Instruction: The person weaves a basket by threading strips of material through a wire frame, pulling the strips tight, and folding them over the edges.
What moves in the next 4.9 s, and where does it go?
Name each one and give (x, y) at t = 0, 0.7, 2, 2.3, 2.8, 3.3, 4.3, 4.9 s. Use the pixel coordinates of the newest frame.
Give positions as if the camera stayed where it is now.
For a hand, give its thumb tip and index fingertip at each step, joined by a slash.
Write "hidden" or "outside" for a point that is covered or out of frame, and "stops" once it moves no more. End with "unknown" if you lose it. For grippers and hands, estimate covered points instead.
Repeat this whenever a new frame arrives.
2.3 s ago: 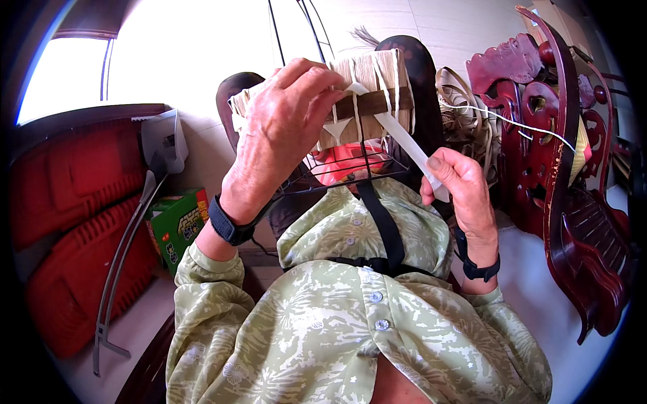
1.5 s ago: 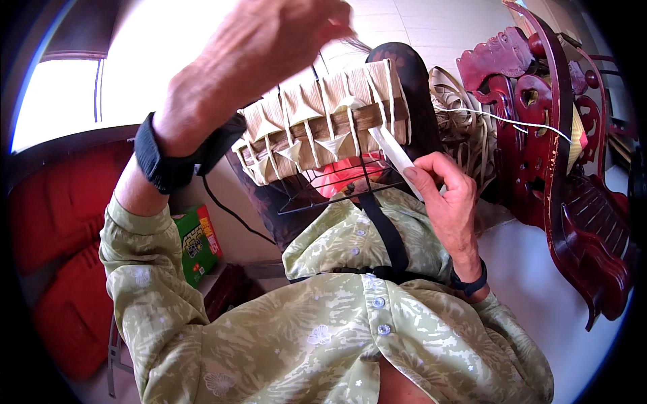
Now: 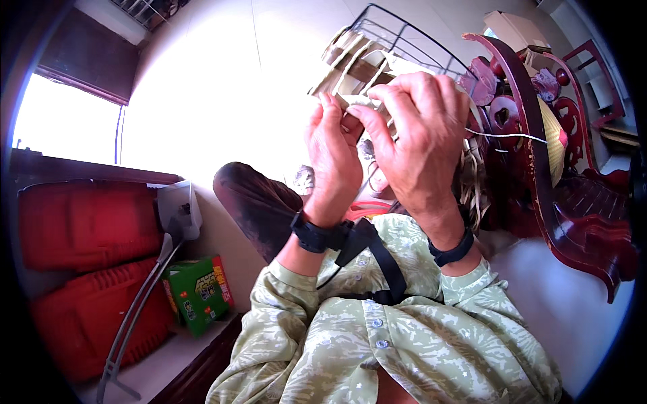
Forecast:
wire-frame basket with woven sides: (379, 66) (357, 106) (286, 129) (274, 134) (287, 132) (276, 152) (259, 150) (259, 150)
long cream paper strip: (362, 102) (392, 71) (278, 197) (327, 267) (461, 209) (364, 192) (303, 197) (298, 185)
left hand: (326, 93)/(344, 97) (326, 143)/(329, 142) (279, 185)/(280, 171) (260, 181)/(270, 166) (266, 179)/(276, 164) (266, 199)/(270, 182) (280, 187)/(295, 176) (283, 180)/(275, 182)
right hand: (358, 107)/(382, 101) (338, 149)/(356, 150) (301, 222)/(301, 213) (342, 293)/(336, 274) (577, 287)/(572, 272) (411, 182)/(412, 179) (328, 216)/(336, 208) (310, 172)/(312, 165)

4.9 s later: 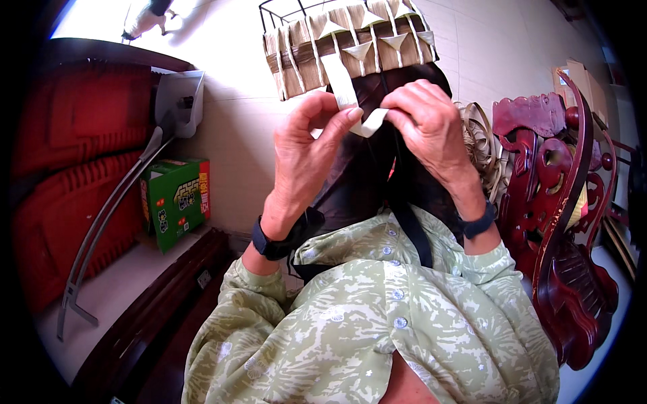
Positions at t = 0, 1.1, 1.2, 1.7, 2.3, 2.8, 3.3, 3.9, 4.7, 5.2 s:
wire-frame basket with woven sides: (349, 42) (350, 28) (347, 29) (344, 42) (328, 50) (332, 51) (326, 52) (329, 53) (325, 63) (317, 68)
long cream paper strip: (368, 126) (308, 53) (307, 52) (314, 89) (328, 101) (316, 91) (310, 91) (308, 96) (317, 99) (322, 108)
left hand: (356, 113)/(342, 111) (335, 69)/(318, 45) (329, 59)/(319, 46) (318, 66)/(312, 60) (310, 97)/(294, 98) (308, 91)/(292, 88) (301, 89)/(293, 84) (301, 84)/(292, 81) (292, 81)/(278, 96) (294, 93)/(286, 98)
right hand: (385, 117)/(392, 110) (322, 60)/(327, 63) (320, 63)/(326, 64) (319, 84)/(320, 81) (341, 92)/(351, 75) (327, 94)/(326, 80) (322, 94)/(326, 84) (315, 98)/(322, 89) (307, 126)/(334, 102) (334, 113)/(344, 92)

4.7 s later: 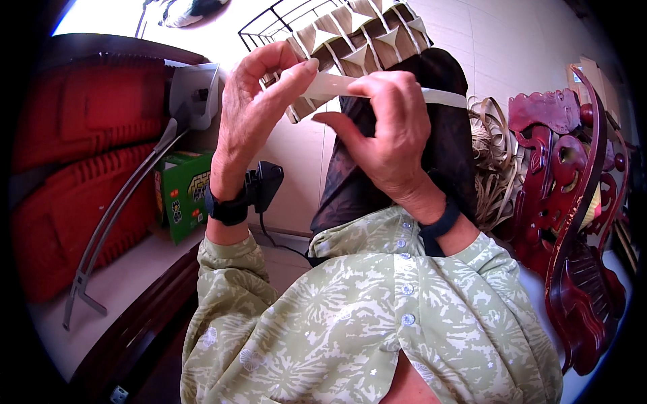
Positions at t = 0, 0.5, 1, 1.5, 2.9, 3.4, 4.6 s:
wire-frame basket with woven sides: (344, 50) (335, 55) (342, 58) (338, 54) (333, 60) (329, 64) (324, 62)
long cream paper strip: (336, 86) (341, 95) (325, 95) (321, 92) (313, 89) (337, 111) (349, 116)
left hand: (311, 67)/(296, 83) (313, 79)/(304, 85) (308, 70)/(300, 86) (304, 64)/(304, 85) (308, 93)/(307, 82) (282, 104)/(294, 96) (297, 100)/(287, 100)
right hand: (326, 113)/(353, 89) (353, 100)/(363, 79) (321, 121)/(346, 104) (326, 96)/(337, 86) (334, 100)/(340, 96) (355, 100)/(357, 87) (342, 84)/(332, 77)

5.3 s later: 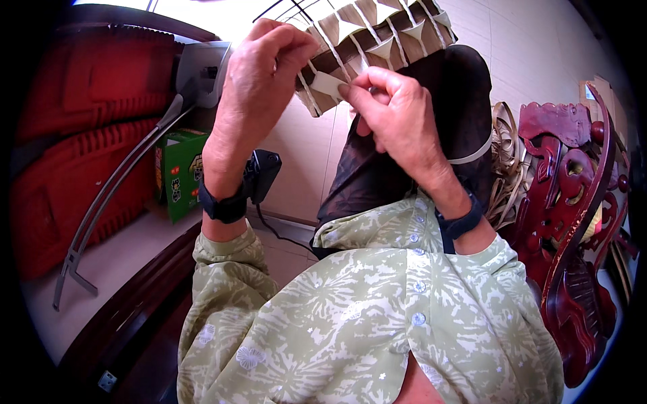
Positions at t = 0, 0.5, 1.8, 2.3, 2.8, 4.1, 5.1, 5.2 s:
wire-frame basket with woven sides: (359, 42) (363, 41) (361, 40) (364, 41) (360, 40) (351, 29) (491, 13) (473, 35)
long cream paper strip: (332, 88) (347, 86) (425, 142) (375, 129) (350, 95) (411, 140) (589, 94) (595, 89)
left hand: (311, 50)/(309, 47) (323, 61)/(315, 59) (310, 49)/(304, 46) (305, 34)/(304, 33) (297, 29)/(291, 27) (295, 22)/(282, 36) (467, 59)/(470, 63) (462, 90)/(464, 92)
right hand: (345, 88)/(350, 97) (360, 90)/(366, 99) (335, 74)/(339, 76) (379, 100)/(396, 87) (362, 117)/(376, 111) (423, 66)/(413, 67) (553, 55)/(543, 75) (546, 50)/(537, 65)

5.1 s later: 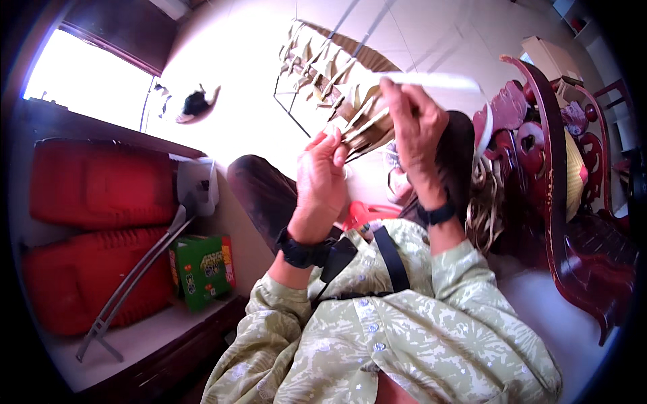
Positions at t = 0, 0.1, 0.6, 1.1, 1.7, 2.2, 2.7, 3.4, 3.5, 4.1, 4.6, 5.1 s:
wire-frame basket with woven sides: (339, 86) (335, 110) (334, 195) (355, 190) (343, 184) (338, 185) stops
long cream paper strip: (435, 81) (439, 70) (422, 129) (356, 155) (401, 125) (395, 125) (377, 194) (372, 194) (377, 202) (364, 212) (426, 207) (491, 132)
left hand: (335, 130)/(339, 131) (344, 152)/(347, 153) (345, 251)/(355, 239) (331, 170)/(335, 151) (353, 219)/(354, 204) (365, 214)/(369, 200) (377, 208)/(372, 203) (375, 213)/(375, 202) (382, 217)/(393, 217) (403, 266)/(410, 262) (419, 273)/(424, 259) (314, 150)/(317, 137)
right hand: (381, 84)/(391, 102) (375, 85)/(386, 98) (342, 128)/(334, 128) (367, 125)/(368, 116) (387, 220)/(392, 199) (392, 208)/(386, 199) (389, 206)/(384, 198) (387, 210)/(378, 199) (384, 216)/(376, 198) (380, 241)/(371, 210) (408, 270)/(403, 236) (531, 181)/(539, 170)

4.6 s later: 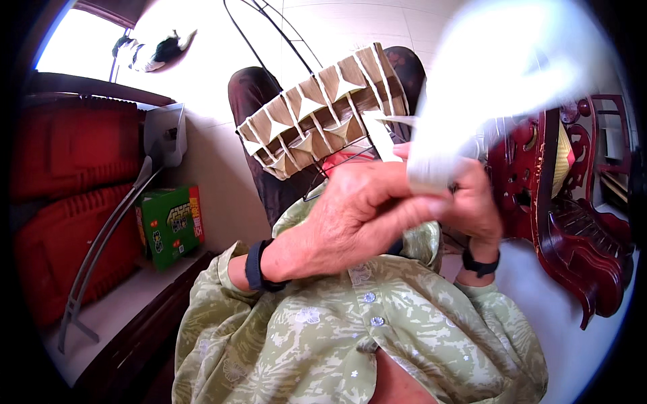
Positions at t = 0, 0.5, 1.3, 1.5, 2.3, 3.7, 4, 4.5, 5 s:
wire-frame basket with woven sides: (323, 113) (323, 113) (341, 108) (340, 110) (338, 94) stops
long cream paper strip: (440, 141) (493, 89) (408, 142) (410, 142) (489, 154) (401, 105) (396, 119) (398, 121) (403, 118)
left hand: (434, 217)/(437, 202) (306, 68)/(311, 53) (339, 80)/(345, 73) (342, 90)/(347, 77) (422, 143)/(425, 134) (385, 130)/(390, 114) (378, 125)/(387, 114) (386, 125)/(381, 108) (398, 128)/(393, 122)
right hand: (413, 216)/(408, 175) (531, 144)/(538, 136) (428, 155)/(432, 152) (431, 155)/(435, 150) (531, 168)/(526, 166) (399, 88)/(398, 75) (383, 111)/(377, 99) (385, 142)/(385, 122) (384, 143)/(389, 133)

